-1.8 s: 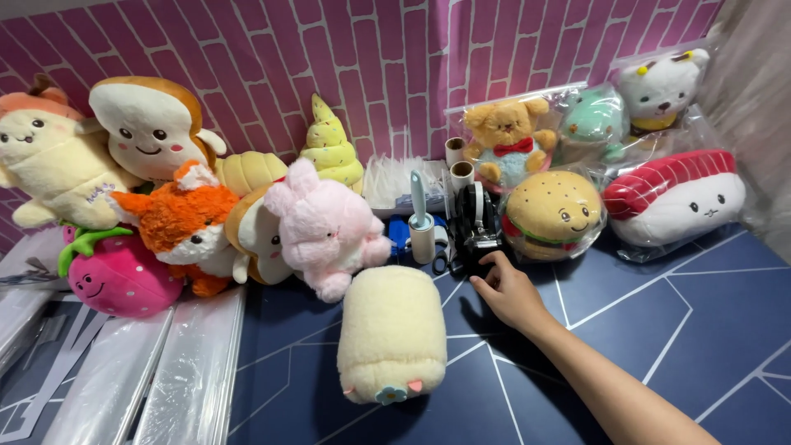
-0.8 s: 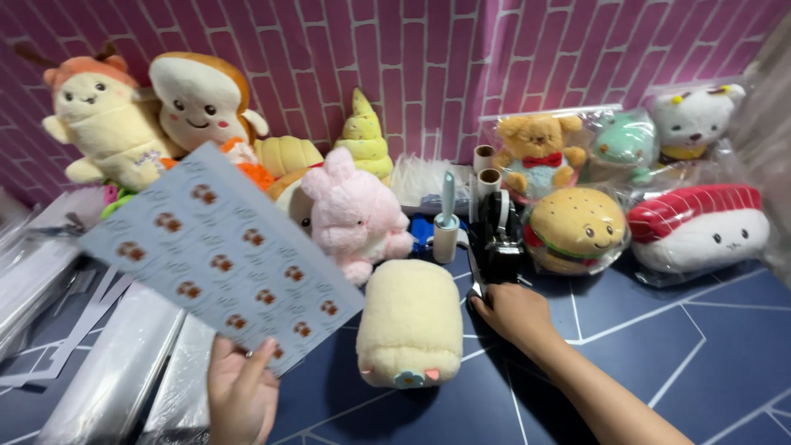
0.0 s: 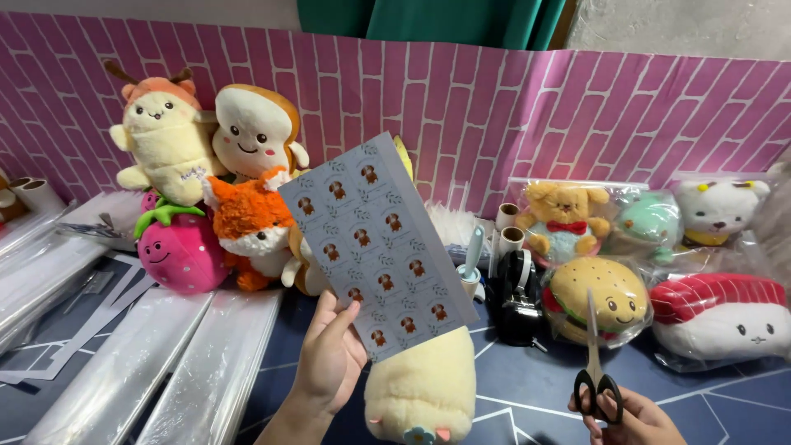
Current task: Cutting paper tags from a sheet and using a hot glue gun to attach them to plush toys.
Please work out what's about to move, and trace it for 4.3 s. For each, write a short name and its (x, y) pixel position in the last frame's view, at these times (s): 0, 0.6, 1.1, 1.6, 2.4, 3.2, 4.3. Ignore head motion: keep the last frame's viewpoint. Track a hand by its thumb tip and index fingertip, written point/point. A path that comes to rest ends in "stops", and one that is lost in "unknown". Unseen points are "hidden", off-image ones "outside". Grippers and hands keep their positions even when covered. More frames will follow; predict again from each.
black-handled scissors: (595, 365) (623, 325) (612, 321) (603, 297) (479, 351) (481, 367) (477, 366)
sheet of printed dog tags: (377, 247) (317, 191) (433, 238) (427, 248) (357, 200) (397, 219) (397, 220)
left hand: (354, 302)/(355, 263) (322, 281)/(301, 238) (403, 279)/(410, 254) (396, 284)/(400, 274) (335, 249)/(328, 218) (375, 270)/(374, 250) (373, 271)/(374, 246)
right hand: (600, 399)/(581, 395) (575, 359)/(571, 347) (529, 312)/(552, 303) (533, 304)/(550, 292) (476, 399)/(487, 395) (483, 401)/(510, 401) (479, 397)/(506, 400)

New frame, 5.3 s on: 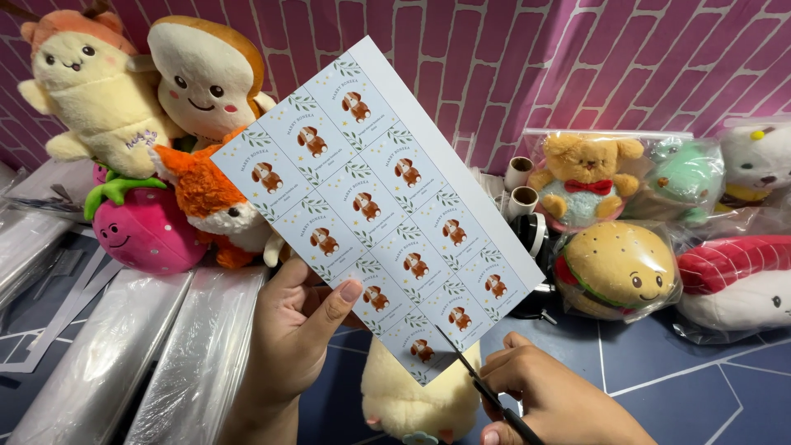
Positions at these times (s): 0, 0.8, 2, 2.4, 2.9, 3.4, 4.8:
sheet of printed dog tags: (379, 210) (374, 206) (379, 215) (409, 229) (408, 228) (408, 226) (423, 236)
left hand: (353, 286)/(354, 252) (352, 282)/(354, 244) (351, 286)/(354, 259) (383, 297)/(343, 316) (381, 296)/(338, 316) (380, 297)/(333, 315) (393, 307)/(368, 319)
right hand: (485, 435)/(517, 413) (466, 425)/(520, 404) (465, 415)/(523, 400) (478, 431)/(521, 405) (477, 426)/(521, 403) (472, 426)/(520, 401) (482, 424)/(529, 399)

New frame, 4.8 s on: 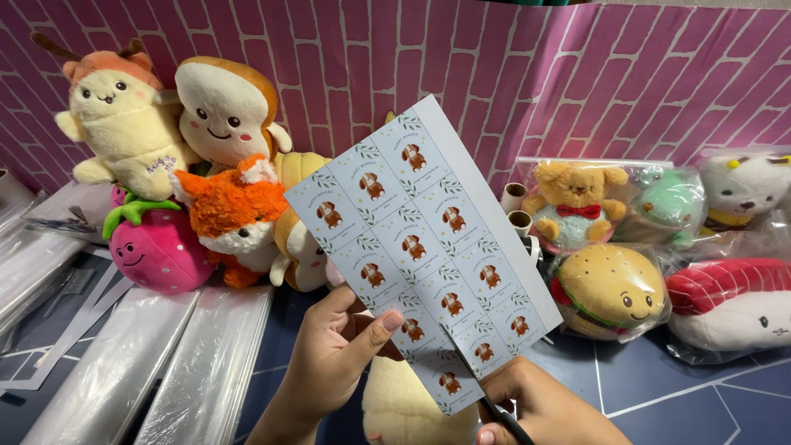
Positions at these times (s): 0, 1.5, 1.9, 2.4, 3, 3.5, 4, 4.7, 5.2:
black-handled scissors: (487, 402) (503, 408) (489, 367) (499, 372) stops
sheet of printed dog tags: (423, 253) (415, 268) (359, 243) (407, 273) (401, 275) (394, 280) stops
left hand: (395, 319)/(371, 330) (386, 326)/(396, 315) (392, 315)/(396, 312) (443, 343)/(438, 355) (440, 345)/(427, 365) (442, 348)/(434, 333) (438, 345)/(428, 364) (437, 346)/(434, 333) (440, 346)/(422, 368)
right hand: (479, 431)/(524, 411) (479, 434)/(502, 425) (500, 421)/(471, 402) (493, 426)/(475, 405) stops

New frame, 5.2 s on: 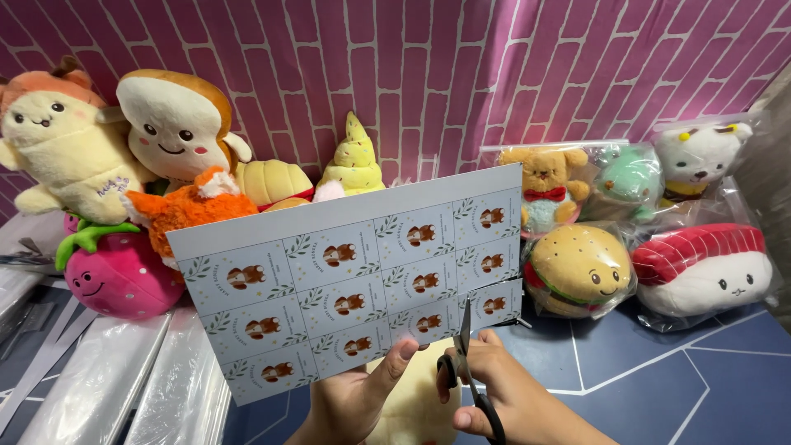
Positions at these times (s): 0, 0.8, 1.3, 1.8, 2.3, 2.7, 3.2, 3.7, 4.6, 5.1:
left hand: (406, 343)/(391, 367) (404, 341)/(397, 343) (404, 345)/(383, 371) (403, 347)/(378, 376) (403, 348)/(363, 388) (401, 348)/(374, 386) (405, 369)/(390, 359) (411, 352)/(365, 392) (403, 342)/(401, 341) (407, 348)/(372, 390)
right hand: (460, 420)/(446, 399) (459, 421)/(444, 398) (459, 420)/(445, 398) (454, 418)/(450, 404) (447, 411)/(449, 406) (459, 426)/(444, 402) (453, 411)/(444, 392) (449, 407)/(447, 396) (440, 399)/(452, 397) (435, 396)/(452, 397)

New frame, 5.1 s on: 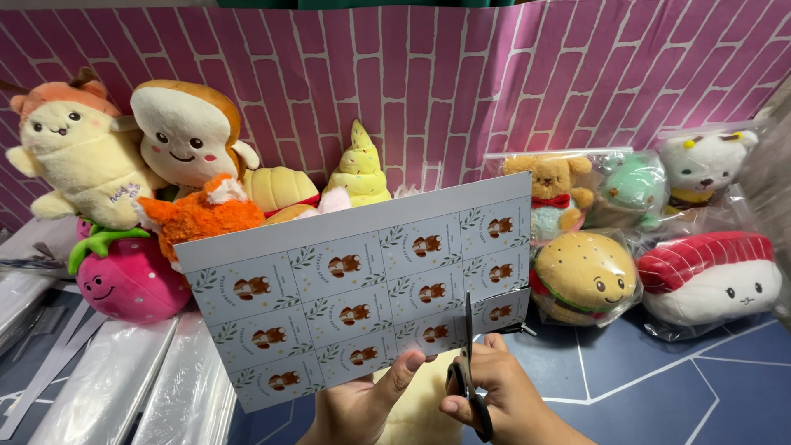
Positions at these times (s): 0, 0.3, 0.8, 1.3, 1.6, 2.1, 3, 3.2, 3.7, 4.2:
black-handled scissors: (467, 363) (466, 361) (478, 364) (502, 422) outside outside (660, 403) (660, 404) (644, 402) (631, 395)
sheet of printed dog tags: (365, 289) (364, 287) (383, 296) (409, 344) (442, 377) (454, 392) (169, 406) (181, 431) outside (286, 399)
left hand: (415, 357)/(380, 399) (416, 356)/(376, 404) (426, 361)/(385, 406) (358, 357)/(426, 420) (368, 439)/(358, 395) outside/(377, 407) outside outside/(79, 430) (250, 387)/(245, 334) (317, 444)/(294, 399)
right hand: (444, 405)/(461, 406) (439, 402)/(466, 404) (458, 401)/(459, 401) outside outside outside (612, 419)/(609, 429) (614, 411)/(617, 427) (603, 411)/(604, 426) (591, 413)/(593, 429)

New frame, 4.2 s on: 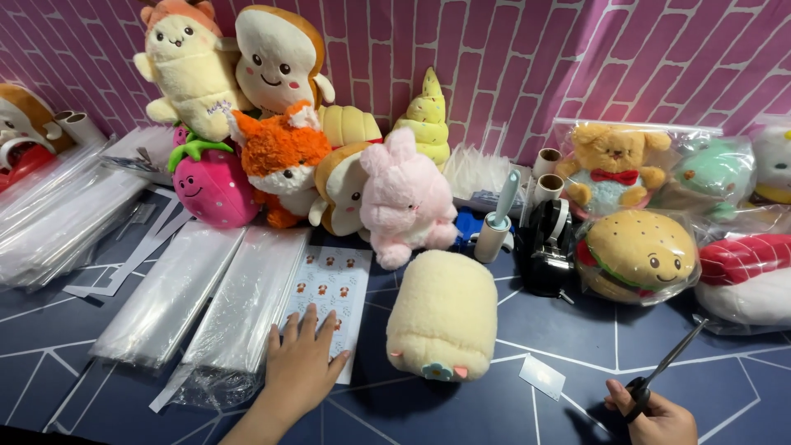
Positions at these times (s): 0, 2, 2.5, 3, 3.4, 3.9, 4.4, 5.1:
black-handled scissors: (656, 372) (581, 353) (574, 352) (576, 351) (583, 341) (575, 325) stops
right hand: (610, 381)/(609, 398) (581, 372)/(598, 380) (577, 376)/(591, 386) (582, 379)/(595, 387) (582, 360)/(593, 369) (562, 342)/(573, 349) (528, 340)/(537, 355) (546, 355)/(552, 336)

